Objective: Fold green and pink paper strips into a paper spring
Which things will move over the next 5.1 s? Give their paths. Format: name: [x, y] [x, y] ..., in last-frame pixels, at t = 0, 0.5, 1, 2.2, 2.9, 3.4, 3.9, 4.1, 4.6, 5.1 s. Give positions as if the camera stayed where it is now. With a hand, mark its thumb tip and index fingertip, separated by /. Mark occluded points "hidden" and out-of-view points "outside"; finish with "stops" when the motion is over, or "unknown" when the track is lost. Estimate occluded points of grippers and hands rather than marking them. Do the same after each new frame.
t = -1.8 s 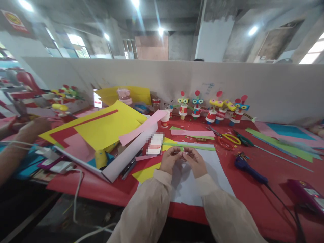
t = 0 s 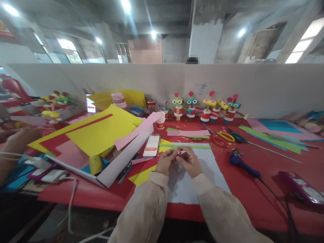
small folded green and pink paper spring: [178, 152] [177, 152] [179, 153] [179, 149] [176, 151] [174, 148] [172, 145] stops
scissors with red and yellow handles: [217, 135] [217, 135] [217, 135] [217, 135] [213, 133] [210, 137] [204, 144] [193, 165] [187, 165] [183, 165]
left hand: [179, 152]/[178, 153] [177, 151]/[178, 149] [179, 153]/[180, 154] [179, 150]/[178, 150] [179, 149]/[178, 149] [176, 146]/[174, 148] [173, 146]/[170, 145] stops
right hand: [178, 158]/[178, 149] [177, 158]/[177, 148] [180, 156]/[178, 151] [234, 153]/[231, 151] [221, 140]/[220, 135] unknown

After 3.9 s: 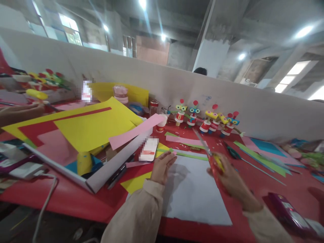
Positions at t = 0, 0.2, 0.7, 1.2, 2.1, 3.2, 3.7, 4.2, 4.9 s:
small folded green and pink paper spring: [174, 153] [174, 152] [175, 153] [174, 153] [177, 154] [178, 156] stops
scissors with red and yellow handles: [213, 159] [200, 180] [194, 181] [193, 182] [216, 181] stops
blue hot glue gun: [235, 179] [235, 179] [235, 179] [235, 179] [235, 179] [221, 181] [210, 182] [203, 187] [203, 190]
left hand: [175, 154]/[171, 153] [175, 154]/[171, 153] [176, 155]/[173, 153] [175, 155]/[172, 154] [178, 157]/[177, 154] [179, 159]/[178, 155] [182, 163]/[181, 156] [182, 163]/[182, 157] [181, 161]/[180, 157]
right hand: [210, 168]/[211, 154] [196, 198]/[201, 177] [196, 195]/[193, 176] [193, 193]/[190, 177] [213, 186]/[214, 181] unknown

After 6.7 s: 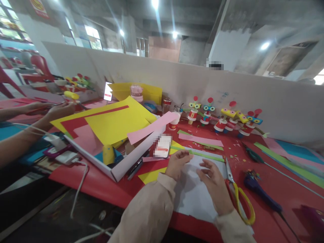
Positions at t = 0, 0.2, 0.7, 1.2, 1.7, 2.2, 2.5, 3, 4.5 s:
small folded green and pink paper spring: [190, 154] [189, 153] [192, 154] [196, 159] stops
left hand: [194, 157]/[190, 155] [190, 153]/[186, 152] [192, 156]/[189, 155] [197, 160]/[193, 159] [198, 161]/[196, 158] [196, 161]/[192, 160] stops
right hand: [197, 172]/[201, 163] [190, 159]/[193, 152] [192, 159]/[191, 153] [197, 161]/[194, 159] [199, 161]/[197, 158] [196, 161]/[195, 158] stops

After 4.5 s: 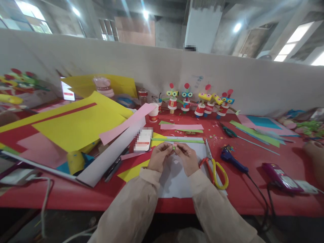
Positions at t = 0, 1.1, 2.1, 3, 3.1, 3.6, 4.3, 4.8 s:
small folded green and pink paper spring: [174, 147] [174, 147] [171, 146] [170, 144] [169, 144] [167, 143] [164, 146] [164, 146]
scissors with red and yellow handles: [212, 164] [212, 164] [209, 162] [209, 162] [210, 162] [208, 166] [184, 169] [184, 168]
long green paper strip: [182, 141] [182, 141] [182, 141] [182, 141] [182, 141] [174, 139] [162, 136] [164, 138]
left hand: [174, 147]/[172, 148] [175, 150]/[174, 145] [172, 145]/[171, 145] [169, 145]/[169, 143] [168, 144]/[168, 143] stops
right hand: [175, 149]/[174, 144] [174, 150]/[175, 146] [207, 168]/[206, 162] [212, 172]/[212, 162] [213, 171]/[214, 162] [207, 179]/[209, 161] [183, 180]/[188, 161] [184, 179]/[187, 161]

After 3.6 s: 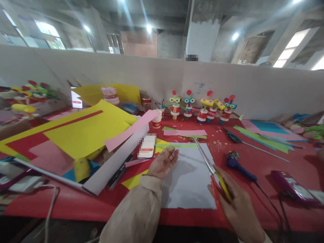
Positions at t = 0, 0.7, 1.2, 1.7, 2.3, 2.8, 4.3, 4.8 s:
small folded green and pink paper spring: [171, 149] [168, 152] [168, 152] [169, 152] [164, 148] [163, 148] [174, 148] [174, 150]
scissors with red and yellow handles: [214, 174] [190, 177] [189, 176] [190, 176] [213, 168] hidden [219, 170] [219, 170]
blue hot glue gun: [237, 166] [237, 166] [237, 166] [237, 166] [237, 166] [237, 166] [244, 158] [198, 175]
long green paper strip: [178, 145] [167, 142] [168, 145] [169, 148] [169, 150] [179, 138] [182, 134] [182, 134]
left hand: [170, 151]/[170, 148] [171, 152]/[171, 149] [169, 151]/[171, 149] [171, 151]/[172, 150] [160, 145]/[160, 144] [161, 147]/[160, 145] [172, 152]/[172, 146] [174, 153]/[175, 147]
right hand: [213, 188]/[215, 168] [189, 189]/[193, 168] [190, 188]/[192, 168] [192, 185]/[192, 169] [205, 170]/[204, 163] [196, 149]/[190, 149] [237, 166]/[237, 165] [197, 186]/[196, 187]

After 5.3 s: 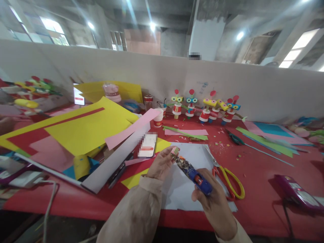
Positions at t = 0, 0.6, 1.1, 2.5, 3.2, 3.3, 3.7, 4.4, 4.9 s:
small folded green and pink paper spring: [175, 151] [175, 152] [174, 151] hidden hidden hidden [176, 159] [170, 158] hidden
blue hot glue gun: [196, 178] [195, 180] [196, 181] [250, 174] stops
left hand: [175, 153]/[176, 148] [175, 153]/[176, 148] [173, 152]/[174, 149] [175, 167]/[176, 167] [172, 164]/[176, 163] [173, 164]/[176, 163] [173, 164]/[178, 164] [168, 160]/[171, 156] [188, 157]/[187, 152]
right hand: [194, 190]/[192, 185] [191, 188]/[191, 182] [192, 188]/[193, 181] [191, 169]/[183, 163] [179, 170]/[171, 156] [180, 170]/[171, 156] [182, 169]/[174, 156] [180, 171]/[169, 161] [175, 175]/[169, 165]

